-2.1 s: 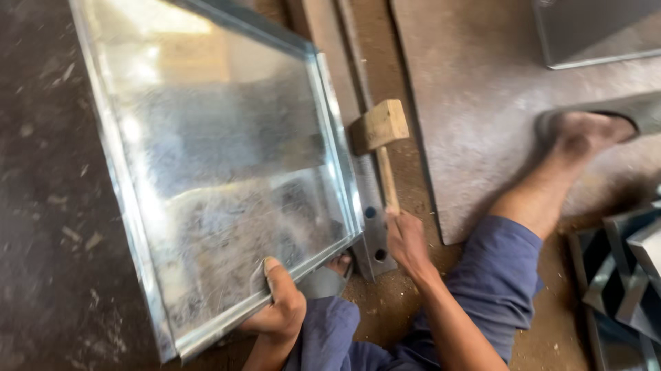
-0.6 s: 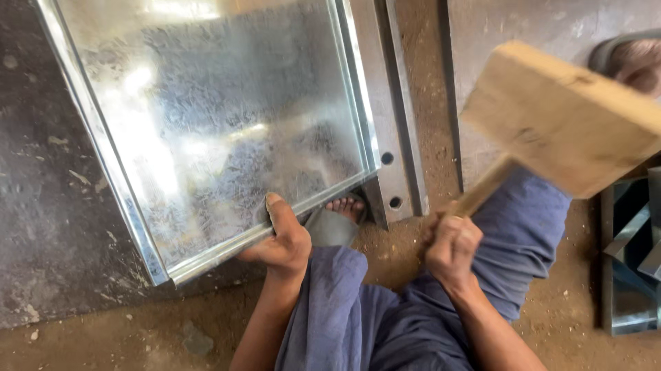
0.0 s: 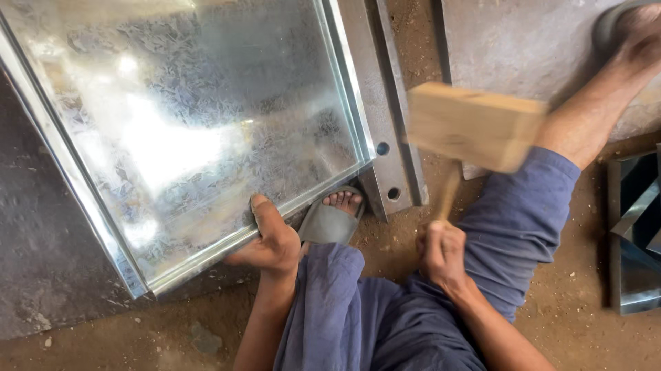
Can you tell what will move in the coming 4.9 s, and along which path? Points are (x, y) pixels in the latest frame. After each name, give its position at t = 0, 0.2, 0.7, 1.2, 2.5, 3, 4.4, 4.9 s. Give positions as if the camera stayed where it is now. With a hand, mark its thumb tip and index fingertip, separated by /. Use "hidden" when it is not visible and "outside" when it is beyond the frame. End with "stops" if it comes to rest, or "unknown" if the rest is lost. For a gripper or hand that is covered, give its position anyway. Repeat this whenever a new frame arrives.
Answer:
square galvanized metal tray: (191, 113) (186, 113) (212, 85) (217, 77) (228, 74) (228, 77) (199, 76) (212, 89)
wooden mallet: (472, 139) (465, 140) (428, 75) outside outside outside (436, 78) (413, 130)
left hand: (258, 202)/(253, 202) (257, 201)/(251, 204) (258, 188)/(250, 186) (262, 187)/(240, 184) (262, 185)/(236, 176) (263, 183)/(228, 181) (252, 188)/(242, 183) (245, 194)/(246, 186)
right hand: (435, 219)/(426, 240) (433, 219)/(425, 240) (436, 175)/(428, 195) (430, 113)/(420, 139) (403, 30)/(394, 67) (402, 19)/(397, 56) (431, 171)/(419, 194) (429, 210)/(421, 230)

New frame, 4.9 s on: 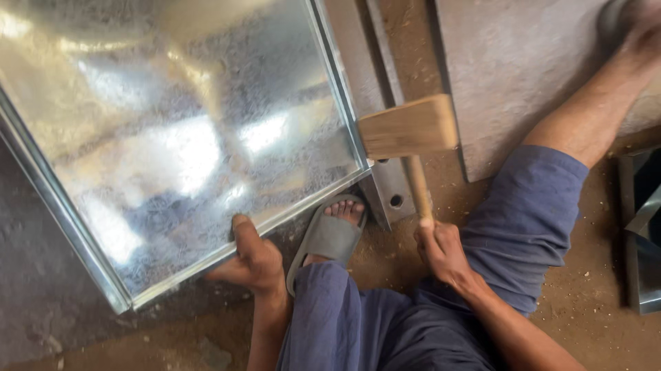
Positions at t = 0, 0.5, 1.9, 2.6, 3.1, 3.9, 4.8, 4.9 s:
square galvanized metal tray: (186, 118) (186, 123) (250, 90) (237, 108) (237, 108) (239, 96) (254, 135) (254, 135)
wooden mallet: (409, 137) (448, 145) (413, 112) (494, 144) (578, 187) (423, 144) outside outside
left hand: (232, 224)/(233, 216) (241, 220)/(213, 220) (351, 69)/(341, 39) (344, 82)/(346, 73) (343, 81)/(342, 76) (345, 79)/(344, 73) (348, 79)/(323, 49) (347, 79)/(322, 49)
right hand: (433, 222)/(425, 242) (434, 221)/(429, 243) (398, 173)/(395, 184) (448, 242)/(438, 247) (458, 250)/(448, 256) (435, 219)/(435, 246) (422, 97)/(413, 127) (412, 84)/(407, 118)

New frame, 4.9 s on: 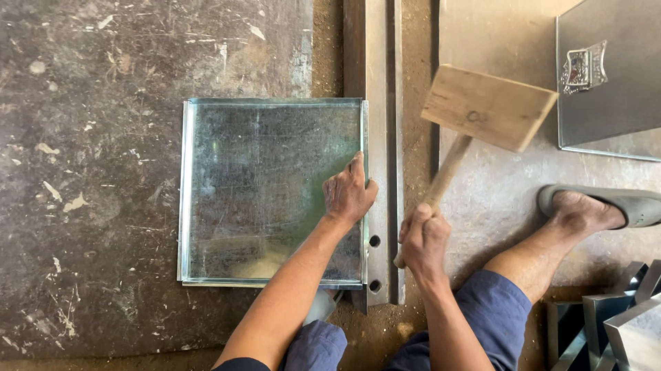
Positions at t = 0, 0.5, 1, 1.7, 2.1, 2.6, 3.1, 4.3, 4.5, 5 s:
square galvanized metal tray: (274, 193) (273, 193) (274, 191) (276, 189) (274, 189) (275, 188) (274, 183) (276, 187) (285, 179) (284, 182)
wooden mallet: (482, 118) (402, 117) (543, 110) (502, 115) (413, 118) (426, 153) (531, 247) (456, 292) (435, 277) (395, 256)
left hand: (368, 179)/(356, 152) (369, 179)/(358, 152) (368, 180)/(356, 150) (367, 177)/(357, 149) (369, 176)/(357, 147) (341, 167)/(330, 139) (341, 171)/(330, 143) (336, 172)/(331, 146) stops
right hand: (420, 204)/(408, 227) (412, 198)/(404, 216) (436, 190)/(421, 201) (424, 187)/(412, 200) (416, 191)/(409, 207) (408, 241)/(398, 259) (423, 296)/(407, 308) (411, 356)/outside (411, 355)/outside (412, 333)/(399, 354)

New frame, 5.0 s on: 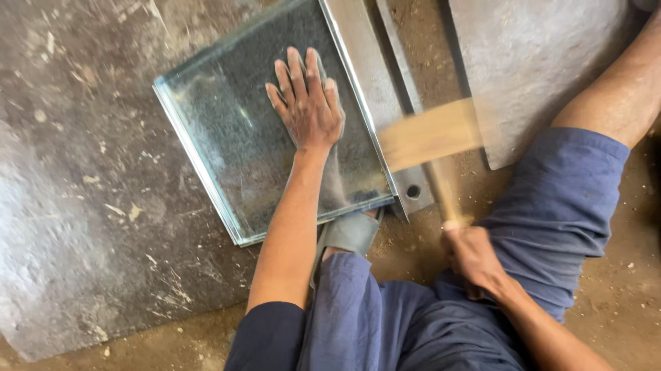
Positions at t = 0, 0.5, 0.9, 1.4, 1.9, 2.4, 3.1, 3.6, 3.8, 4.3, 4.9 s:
square galvanized metal tray: (279, 118) (279, 126) (274, 121) (279, 125) (274, 122) (277, 129) (276, 130) (282, 122) (298, 70) (300, 67) (305, 68)
wooden mallet: (434, 144) (541, 81) (585, 48) (436, 46) outside outside outside (513, 55) (515, 55) (503, 64) (503, 64)
left hand: (328, 83)/(310, 53) (329, 83)/(311, 51) (328, 81)/(310, 50) (327, 84)/(309, 52) (326, 81)/(307, 48) (326, 82)/(306, 48) (327, 75)/(305, 46) (370, 100)/(345, 47) (365, 136)/(390, 89) (337, 184)/(338, 160) (298, 151)/(305, 144)
right hand: (475, 218)/(467, 241) (471, 188)/(458, 207) (479, 164)/(457, 185) (442, 142)/(437, 170) (441, 111)/(430, 137) (424, 86)/(418, 112) (447, 75)/(447, 100) (478, 143)/(476, 159) (480, 147)/(484, 161) (469, 102)/(468, 103) (406, 84)/(430, 113)

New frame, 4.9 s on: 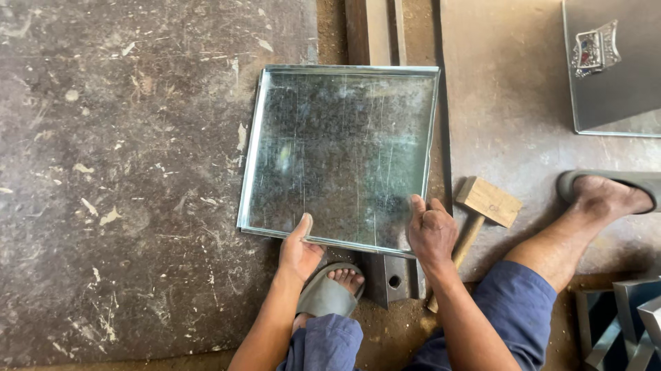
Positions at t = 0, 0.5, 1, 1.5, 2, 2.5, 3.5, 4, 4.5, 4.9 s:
square galvanized metal tray: (339, 158) (279, 168) (274, 177) (242, 198) (241, 201) (241, 200) (241, 180) (235, 183) (236, 178) (253, 183)
wooden mallet: (484, 210) (484, 210) (484, 210) (484, 210) (483, 218) (441, 262) (419, 230) (531, 279) (425, 220) (417, 172)
left hand: (304, 218)/(311, 214) (324, 269)/(319, 265) (385, 252)/(381, 234) (376, 252)/(373, 252) (373, 252)/(371, 257) (371, 256)/(369, 256) (368, 249)/(367, 246) (366, 249)/(367, 247) (371, 253)/(371, 247) (352, 265)/(350, 250)
right hand: (414, 198)/(425, 226) (383, 200)/(388, 219) (380, 194)/(389, 216) (429, 225)/(438, 234) (452, 284)/(447, 304) (426, 335)/(415, 348) (420, 311)/(417, 326) (434, 317)/(423, 333) (419, 290)/(415, 317) (372, 239)/(376, 245)

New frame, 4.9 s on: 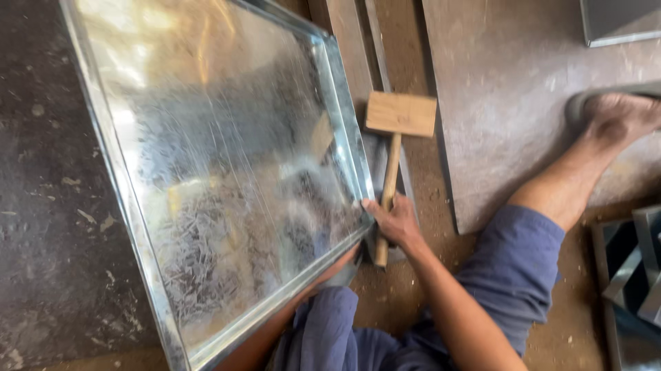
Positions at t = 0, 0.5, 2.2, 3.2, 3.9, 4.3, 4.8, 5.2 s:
square galvanized metal tray: (232, 165) (244, 153) (246, 162) (246, 152) (240, 148) (240, 155) stops
wooden mallet: (400, 125) (400, 127) (466, 43) (397, 173) (380, 87) (401, 33) outside (374, 29)
left hand: (345, 232)/(341, 217) (126, 28)/outside (116, 34)/outside (121, 35)/outside (125, 49)/outside (118, 68)/(91, 24) (127, 90)/(109, 60) (131, 90)/(112, 53)
right hand: (366, 201)/(373, 207) (366, 199)/(375, 212) (408, 162)/(410, 189) (422, 249)/(426, 264) (405, 178)/(406, 192) (411, 139)/(405, 167) (415, 116)/(407, 147) (395, 109)/(398, 138)

